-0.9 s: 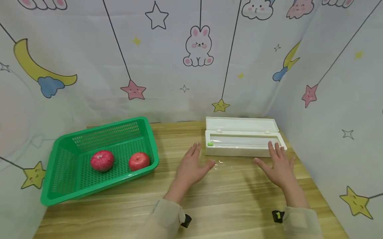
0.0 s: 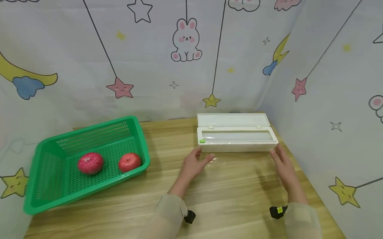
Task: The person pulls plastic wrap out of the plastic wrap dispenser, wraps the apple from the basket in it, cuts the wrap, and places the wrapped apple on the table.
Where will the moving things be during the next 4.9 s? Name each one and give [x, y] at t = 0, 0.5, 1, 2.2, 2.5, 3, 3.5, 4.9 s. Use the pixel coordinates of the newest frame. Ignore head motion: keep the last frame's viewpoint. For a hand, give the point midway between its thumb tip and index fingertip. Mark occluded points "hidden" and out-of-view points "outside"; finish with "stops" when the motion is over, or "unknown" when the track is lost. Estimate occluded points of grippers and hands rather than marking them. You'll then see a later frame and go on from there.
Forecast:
clear plastic wrap sheet: [239, 156] [239, 156] [239, 156] [234, 148] [231, 146] [230, 142] [228, 139] [222, 135]
left hand: [204, 151] [204, 150] [204, 148] [207, 152] [207, 149] [206, 143] [205, 138] [207, 136]
right hand: [270, 146] [278, 146] [274, 146] [268, 145] [268, 142] [268, 135] [270, 131] [283, 129]

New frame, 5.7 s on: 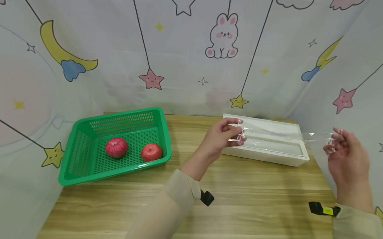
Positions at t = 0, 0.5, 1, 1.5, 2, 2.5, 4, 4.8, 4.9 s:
clear plastic wrap sheet: [284, 137] [287, 129] [292, 123] [295, 124] [292, 145] [285, 169] [267, 189] [268, 194] [268, 194]
left hand: [238, 126] [239, 114] [242, 106] [244, 107] [241, 133] [237, 161] [223, 207] [231, 206] [230, 208]
right hand: [333, 131] [341, 121] [349, 116] [358, 117] [352, 146] [342, 168] unknown

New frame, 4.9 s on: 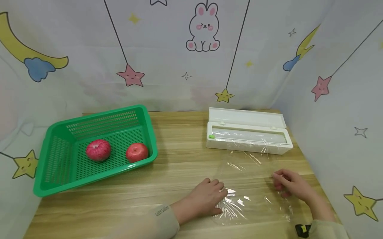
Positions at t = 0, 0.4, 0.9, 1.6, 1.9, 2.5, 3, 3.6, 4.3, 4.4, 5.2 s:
clear plastic wrap sheet: [254, 186] [253, 188] [253, 190] [251, 189] [242, 190] stops
left hand: [219, 201] [218, 209] [216, 214] [215, 211] [214, 199] [190, 165] [150, 145] [105, 140] [93, 146] [94, 146] [97, 146]
right hand: [267, 176] [271, 178] [274, 182] [276, 178] [268, 166] [250, 154] [235, 150] [224, 151] [220, 157] stops

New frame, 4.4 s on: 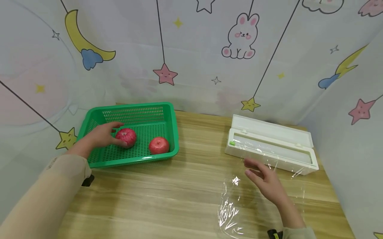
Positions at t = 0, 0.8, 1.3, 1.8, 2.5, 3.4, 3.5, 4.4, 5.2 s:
striped pinkish-red apple: [126, 138] [127, 137] [133, 124] [161, 120] [201, 135] [229, 156] [230, 156] [233, 159] [249, 171]
left hand: [124, 134] [126, 135] [134, 123] [159, 119] [199, 136] [226, 156] [227, 157] [230, 159] [242, 170]
right hand: [241, 164] [241, 166] [239, 166] [239, 164] [234, 156] [231, 152] [231, 152] [235, 155] [250, 166]

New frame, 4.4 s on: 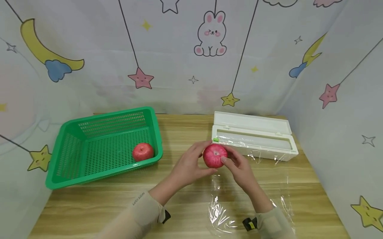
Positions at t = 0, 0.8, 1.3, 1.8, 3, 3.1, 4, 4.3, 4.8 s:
striped pinkish-red apple: [215, 156] [232, 165] [247, 177] [252, 182] [254, 188] stops
left hand: [212, 156] [225, 165] [241, 175] [247, 181] [247, 186] [247, 187] [222, 199] [214, 212] [212, 217]
right hand: [217, 152] [233, 160] [248, 172] [253, 176] [253, 179] [253, 179] [260, 182] [263, 183] [268, 191]

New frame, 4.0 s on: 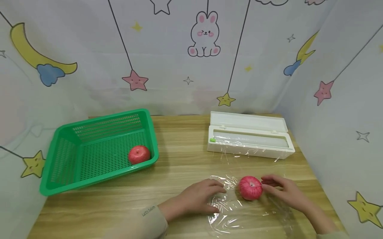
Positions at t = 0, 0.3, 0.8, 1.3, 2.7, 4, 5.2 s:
clear plastic wrap sheet: [250, 202] [250, 202] [250, 202] [247, 200] [246, 186] [247, 180] [251, 179]
left hand: [219, 199] [211, 212] [210, 217] [212, 216] [214, 197] [216, 185] [240, 182]
right hand: [257, 181] [260, 182] [265, 189] [269, 202] [258, 220] [269, 200] [263, 184]

